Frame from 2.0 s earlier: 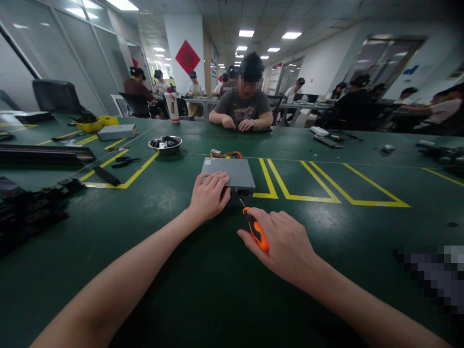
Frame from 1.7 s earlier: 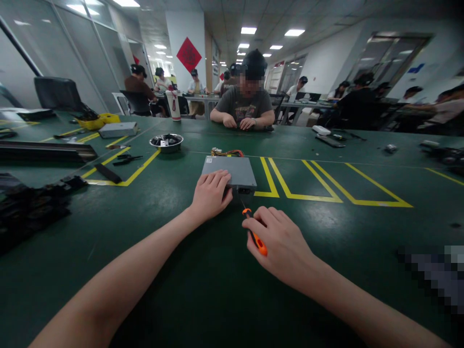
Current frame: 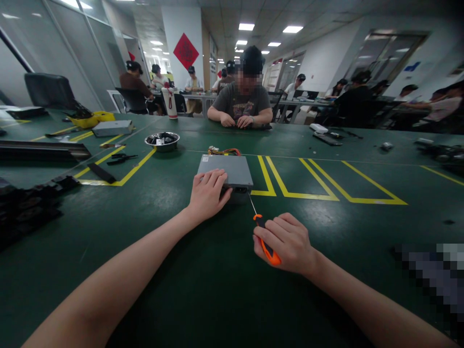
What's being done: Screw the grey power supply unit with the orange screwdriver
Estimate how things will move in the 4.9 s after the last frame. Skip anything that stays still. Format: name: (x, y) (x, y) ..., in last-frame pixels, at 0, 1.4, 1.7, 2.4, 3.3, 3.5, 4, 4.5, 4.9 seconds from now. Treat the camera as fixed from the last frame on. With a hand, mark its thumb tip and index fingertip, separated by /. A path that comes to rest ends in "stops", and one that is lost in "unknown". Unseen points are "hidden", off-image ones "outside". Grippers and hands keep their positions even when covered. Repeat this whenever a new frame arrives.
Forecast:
orange and black screwdriver: (261, 229) (270, 219) (261, 225) (263, 220) stops
right hand: (258, 236)/(256, 234) (267, 225)/(275, 225) (267, 240)/(257, 241) (274, 238)/(259, 233) (268, 241)/(254, 236) (261, 237)/(255, 219) (278, 239)/(260, 229) (268, 235)/(253, 222) (264, 234)/(256, 218)

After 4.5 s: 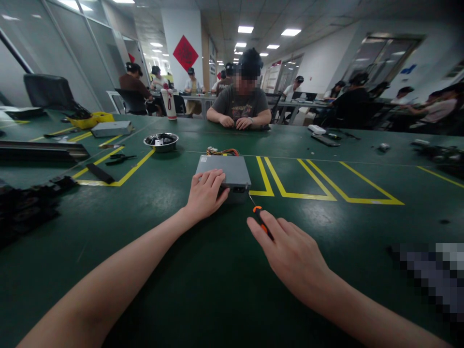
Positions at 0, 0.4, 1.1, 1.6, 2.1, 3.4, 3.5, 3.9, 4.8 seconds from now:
orange and black screwdriver: (262, 218) (261, 218) (265, 215) (264, 217) (259, 220) (247, 222) (247, 222) (239, 229) (242, 223)
right hand: (265, 234)/(250, 221) (260, 233)/(252, 217) (261, 228)/(258, 211) (272, 235)/(253, 225) (269, 238)/(245, 226) (251, 240)/(240, 235) (251, 240)/(241, 235) (236, 255)/(235, 238) (244, 244)/(234, 237)

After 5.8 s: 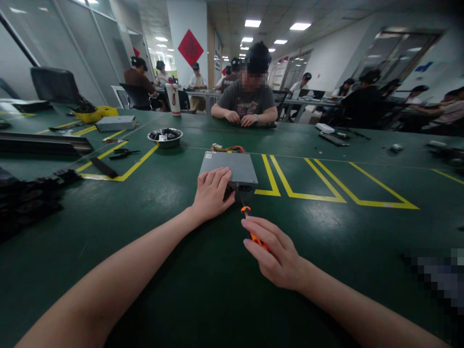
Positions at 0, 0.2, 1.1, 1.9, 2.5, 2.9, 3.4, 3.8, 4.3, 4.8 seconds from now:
orange and black screwdriver: (249, 220) (254, 219) (250, 220) (252, 219) (253, 218) (252, 218) (249, 220) (252, 220) (251, 224) (266, 230)
right hand: (253, 249)/(244, 247) (252, 241)/(248, 241) (249, 243)/(243, 239) (254, 238)/(245, 232) (253, 235)/(244, 229) (250, 239)/(245, 230) (249, 240)/(243, 232) (247, 242)/(248, 230) (254, 242)/(246, 243) (259, 247)/(258, 249)

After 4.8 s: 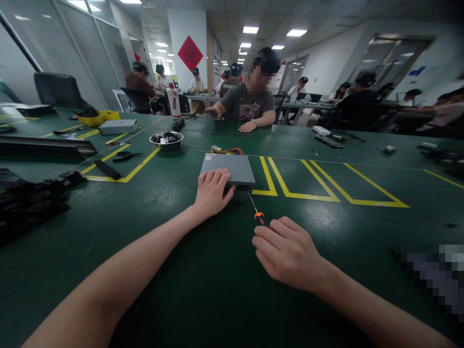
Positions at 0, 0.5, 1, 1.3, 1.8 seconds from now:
orange and black screwdriver: (262, 225) (265, 219) (267, 219) (273, 214) (280, 207)
right hand: (256, 241)/(255, 243) (260, 235)/(257, 237) (262, 233)/(259, 234) (270, 225)/(264, 227) (281, 213)/(272, 214)

